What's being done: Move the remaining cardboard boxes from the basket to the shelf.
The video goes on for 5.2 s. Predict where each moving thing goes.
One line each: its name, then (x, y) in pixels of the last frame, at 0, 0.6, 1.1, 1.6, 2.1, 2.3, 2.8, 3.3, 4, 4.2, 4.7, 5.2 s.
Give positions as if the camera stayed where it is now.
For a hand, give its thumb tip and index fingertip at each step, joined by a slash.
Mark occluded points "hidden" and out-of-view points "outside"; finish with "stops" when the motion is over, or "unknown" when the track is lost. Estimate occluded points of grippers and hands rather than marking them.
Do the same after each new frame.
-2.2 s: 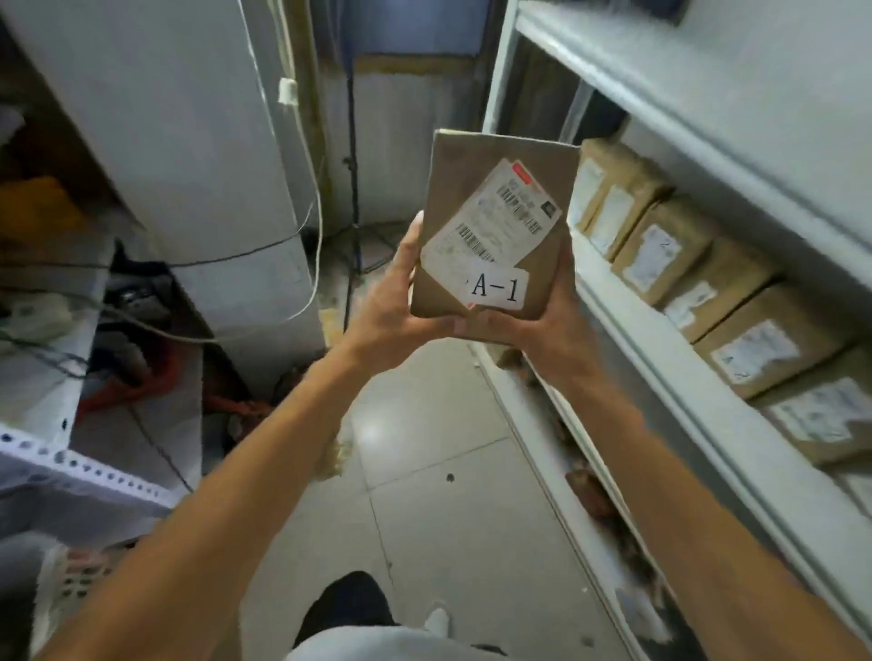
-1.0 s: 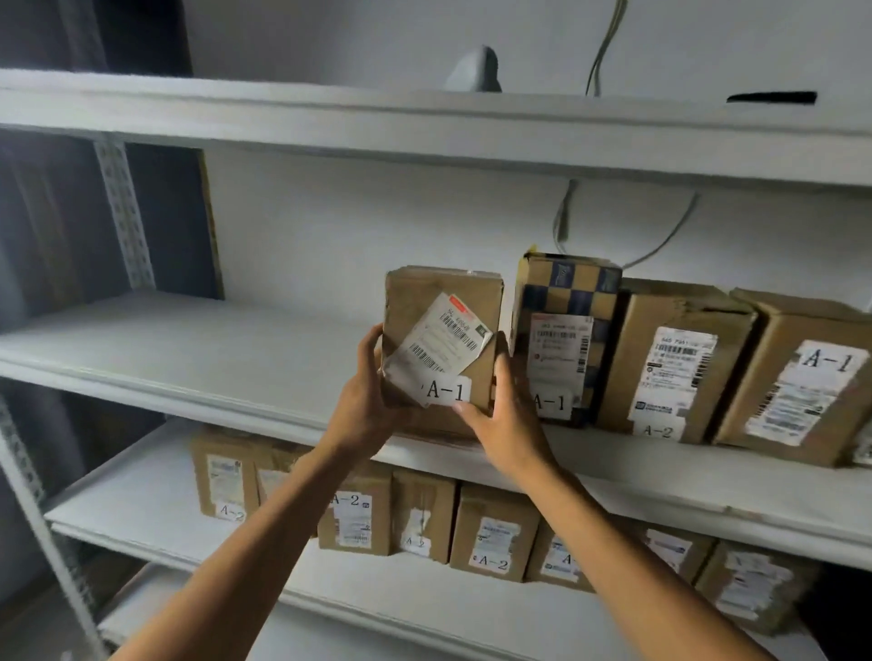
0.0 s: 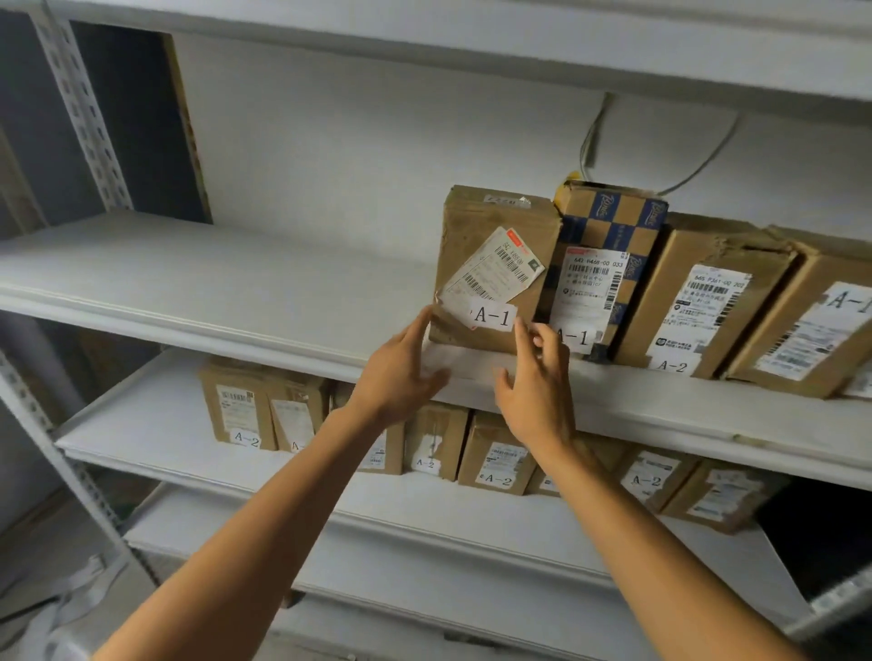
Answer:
left hand: (449, 370)/(435, 304) outside/(144, 656) unknown
right hand: (505, 371)/(519, 320) (262, 639)/(231, 571) outside unknown

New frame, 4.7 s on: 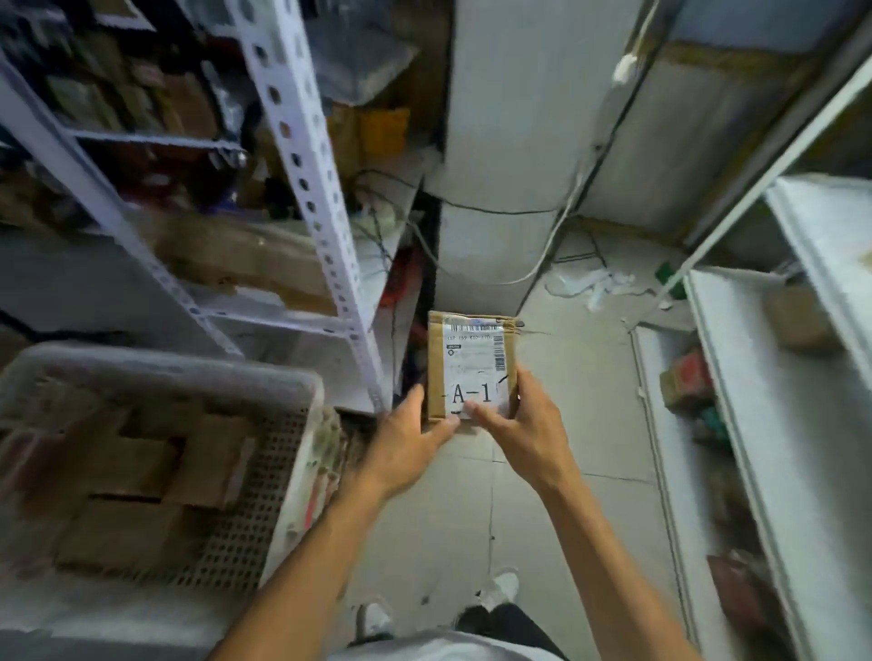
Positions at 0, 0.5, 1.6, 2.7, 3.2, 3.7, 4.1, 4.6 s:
small cardboard box with A-1 label: (471, 368) outside outside outside outside outside hidden hidden
left hand: (461, 412)/(450, 381) outside outside outside outside outside outside outside
right hand: (469, 405)/(485, 367) outside outside outside outside outside outside outside

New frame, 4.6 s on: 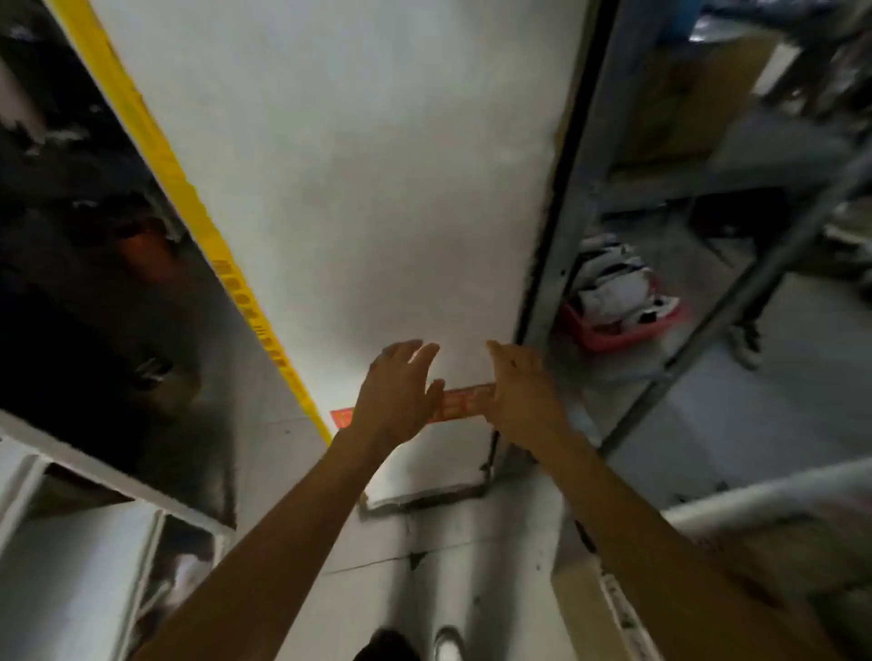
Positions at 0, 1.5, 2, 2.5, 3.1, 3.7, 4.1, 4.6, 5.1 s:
tall cardboard box with straight A-1 label: hidden outside outside (783, 653) (794, 657) outside outside outside hidden
left hand: (439, 381)/(434, 345) (797, 584)/(820, 578) (769, 631)/(786, 608) (723, 620)/(725, 619) (756, 653)/(761, 620) outside (741, 622)/(818, 629) outside unknown
right hand: (477, 388)/(491, 340) outside outside outside (756, 647)/(762, 658) outside (727, 606)/outside outside unknown

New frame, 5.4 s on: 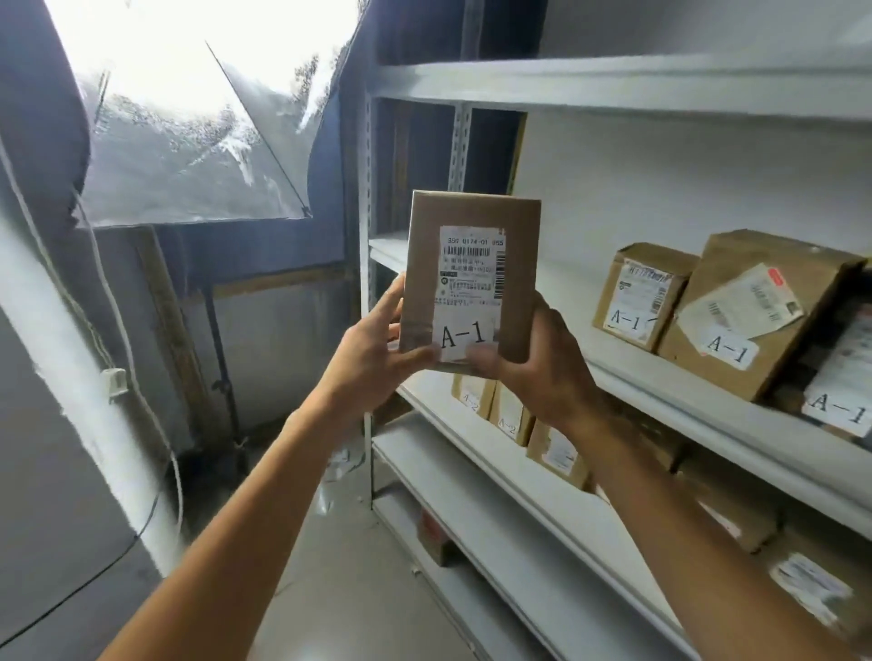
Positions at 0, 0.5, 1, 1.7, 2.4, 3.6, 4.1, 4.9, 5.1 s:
tall cardboard box with straight A-1 label: (470, 281) (503, 254) (556, 255) (565, 248) (565, 248) hidden hidden hidden hidden
left hand: (448, 351)/(428, 263) (471, 307)/(463, 239) (522, 287)/(526, 245) (522, 305)/(531, 278) (638, 470)/(670, 444) unknown
right hand: (468, 345)/(502, 293) (498, 307)/(550, 266) (553, 303)/(594, 280) (571, 312)/(585, 289) (692, 532)/(750, 535) unknown

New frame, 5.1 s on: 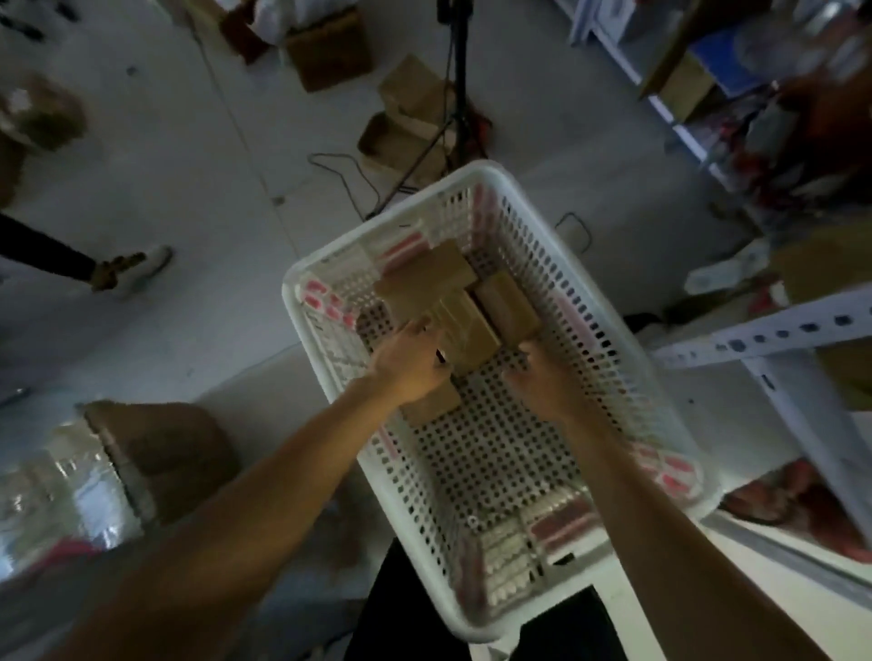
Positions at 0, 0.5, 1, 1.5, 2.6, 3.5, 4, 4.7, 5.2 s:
taped cardboard box marked 80: (463, 328) (464, 337) (479, 384) (527, 439) outside outside (527, 656) (541, 658) outside
left hand: (448, 363)/(442, 323) (463, 327)/(456, 291) (493, 376)/(474, 351) (519, 452)/(482, 419) outside outside/(382, 654) outside/(413, 588) outside/(445, 607) outside/(483, 634)
right hand: (501, 368)/(521, 343) (480, 333)/(503, 353) (495, 386)/(499, 394) (526, 483)/(562, 417) outside/(464, 631) outside/(497, 587) (596, 648)/(588, 635) (599, 654)/(593, 620) outside/(583, 652)

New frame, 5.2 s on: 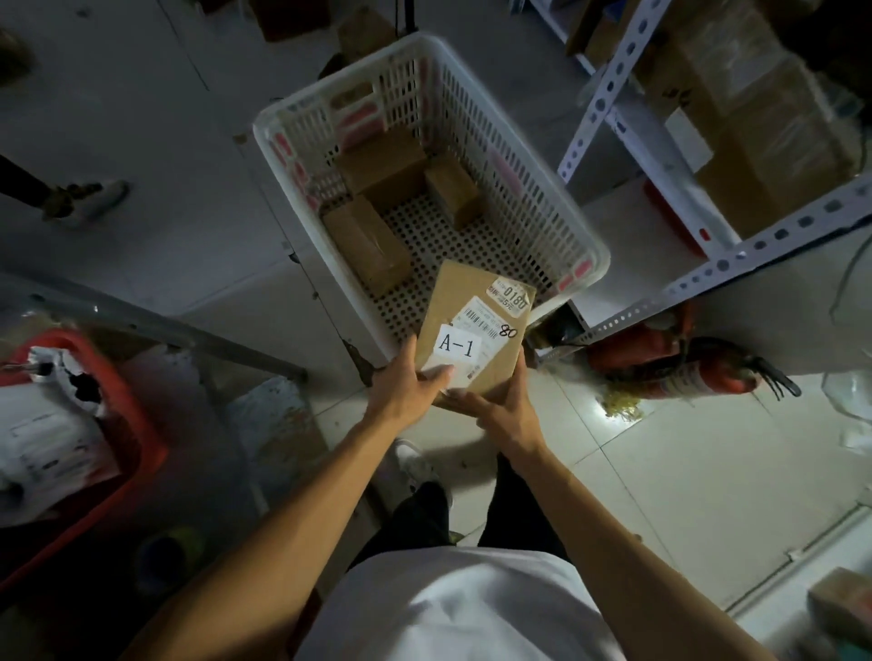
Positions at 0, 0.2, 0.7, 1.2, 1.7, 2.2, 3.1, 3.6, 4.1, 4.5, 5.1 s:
taped cardboard box marked 80: (473, 335) (505, 352) outside hidden hidden hidden hidden hidden hidden hidden hidden
left hand: (453, 364)/(425, 344) (476, 398)/(451, 355) (826, 512)/(816, 445) outside unknown
right hand: (454, 401)/(499, 342) (489, 404)/(541, 350) (833, 511)/outside unknown

